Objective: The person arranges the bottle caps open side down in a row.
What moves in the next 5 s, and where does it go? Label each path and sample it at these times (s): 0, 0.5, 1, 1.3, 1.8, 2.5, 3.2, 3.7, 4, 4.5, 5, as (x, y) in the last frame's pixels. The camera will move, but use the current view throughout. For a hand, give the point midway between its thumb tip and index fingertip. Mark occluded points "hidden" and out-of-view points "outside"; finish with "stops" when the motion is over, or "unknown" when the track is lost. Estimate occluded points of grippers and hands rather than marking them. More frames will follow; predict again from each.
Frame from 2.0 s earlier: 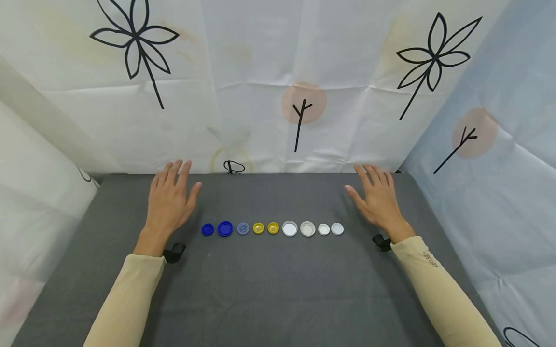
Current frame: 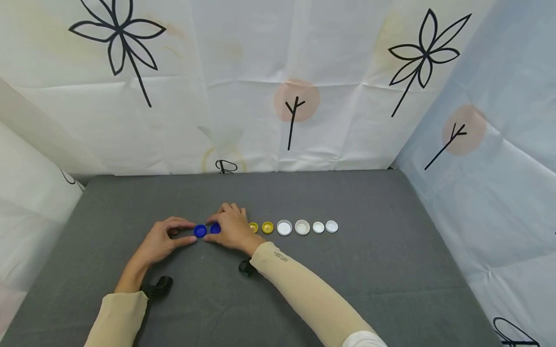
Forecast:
small dark blue bottle cap: (200, 231) (200, 230) (215, 219) (238, 215) (270, 212) (276, 213) (275, 213) (272, 212) (272, 213) (265, 213) (243, 211)
left hand: (192, 233) (194, 231) (209, 221) (233, 218) (266, 216) (271, 215) (269, 215) (269, 214) (269, 215) (265, 217) (242, 213)
right hand: (201, 232) (199, 231) (214, 222) (236, 219) (269, 217) (275, 217) (277, 214) (276, 215) (275, 216) (269, 215) (261, 217)

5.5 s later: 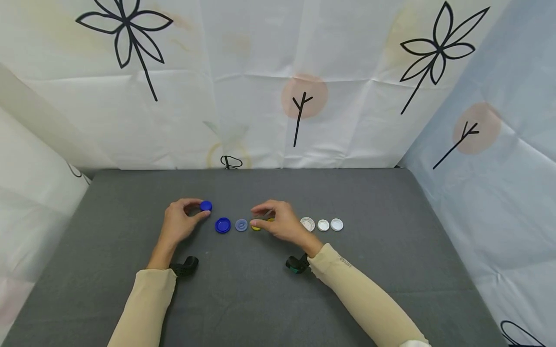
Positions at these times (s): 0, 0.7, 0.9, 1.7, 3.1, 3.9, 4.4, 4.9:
large dark blue bottle cap: (223, 226) (223, 226) (223, 226) (231, 218) (281, 210) (283, 206) (281, 206) (279, 209)
left hand: (202, 208) (204, 217) (212, 229) (226, 221) (276, 210) stops
right hand: (249, 219) (227, 227) (224, 228) (232, 221) (286, 211) (288, 209) (287, 209) (284, 212)

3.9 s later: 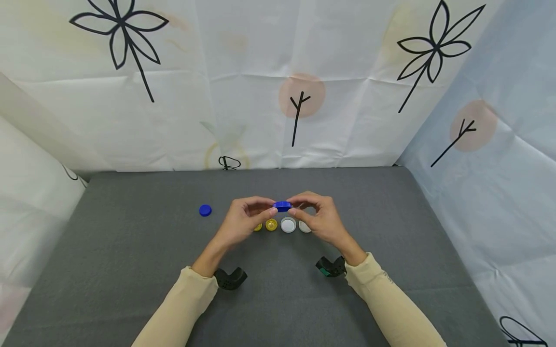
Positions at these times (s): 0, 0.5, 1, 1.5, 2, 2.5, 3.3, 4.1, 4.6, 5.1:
large dark blue bottle cap: (282, 206) (280, 206) (278, 209) (251, 206) (222, 204) stops
translucent light blue bottle cap: (240, 225) (240, 225) (240, 225) (240, 225) (240, 225) (240, 225) (240, 225) (240, 225) (247, 219) (263, 214)
left hand: (274, 209) (274, 209) (276, 213) (251, 208) (220, 206) (218, 209) (220, 211) (236, 229) (242, 222) (259, 218)
right hand: (287, 209) (286, 210) (283, 212) (278, 217) (270, 222) (254, 222) (242, 225) (238, 227) (244, 220) (262, 216)

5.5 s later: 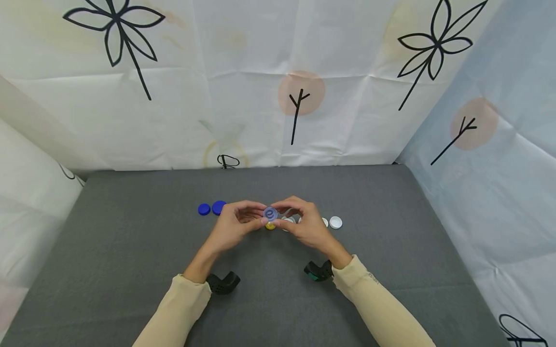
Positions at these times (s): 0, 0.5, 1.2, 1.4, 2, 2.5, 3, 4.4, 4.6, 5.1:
translucent light blue bottle cap: (270, 214) (269, 211) (271, 210) (270, 210) (269, 212) (248, 205) (237, 205) stops
left hand: (265, 216) (264, 213) (266, 212) (266, 212) (268, 216) (247, 208) (235, 206) (253, 227) (252, 227) (257, 220)
right hand: (271, 216) (272, 213) (274, 212) (273, 213) (272, 214) (271, 216) (264, 223) (254, 226) (254, 226) (256, 220)

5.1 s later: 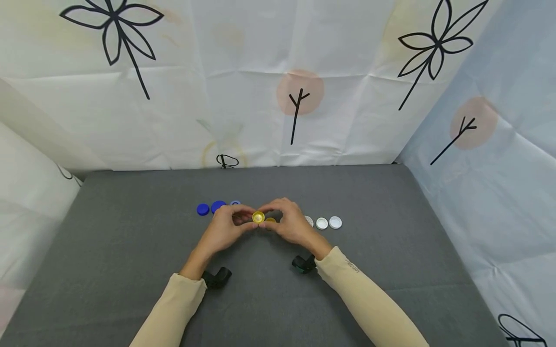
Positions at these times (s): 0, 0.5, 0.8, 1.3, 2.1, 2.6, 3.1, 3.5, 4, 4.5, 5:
yellow bottle cap: (258, 217) (270, 212) (273, 212) (274, 210) (271, 210) (257, 205) (250, 204) stops
left hand: (256, 220) (268, 216) (270, 215) (269, 211) (270, 214) (258, 209) (249, 205) (248, 206) (259, 215) (268, 226) (269, 226)
right hand: (256, 220) (269, 215) (272, 215) (277, 211) (274, 213) (273, 215) (273, 220) (271, 223) stops

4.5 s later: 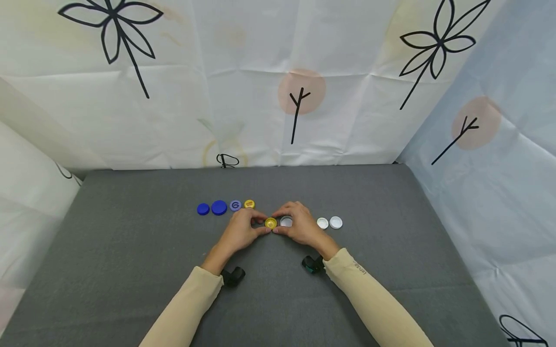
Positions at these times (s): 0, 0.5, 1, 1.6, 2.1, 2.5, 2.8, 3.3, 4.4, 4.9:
yellow bottle cap: (270, 223) (270, 223) (271, 219) (273, 214) (274, 210) (271, 213) (269, 214) (264, 203) hidden (263, 203)
left hand: (268, 226) (269, 226) (269, 222) (268, 215) (268, 212) (269, 214) (269, 216) (264, 205) (274, 213) (283, 224)
right hand: (270, 225) (270, 226) (270, 222) (274, 216) (275, 213) (274, 216) (274, 217) (279, 220) (284, 225) (285, 225)

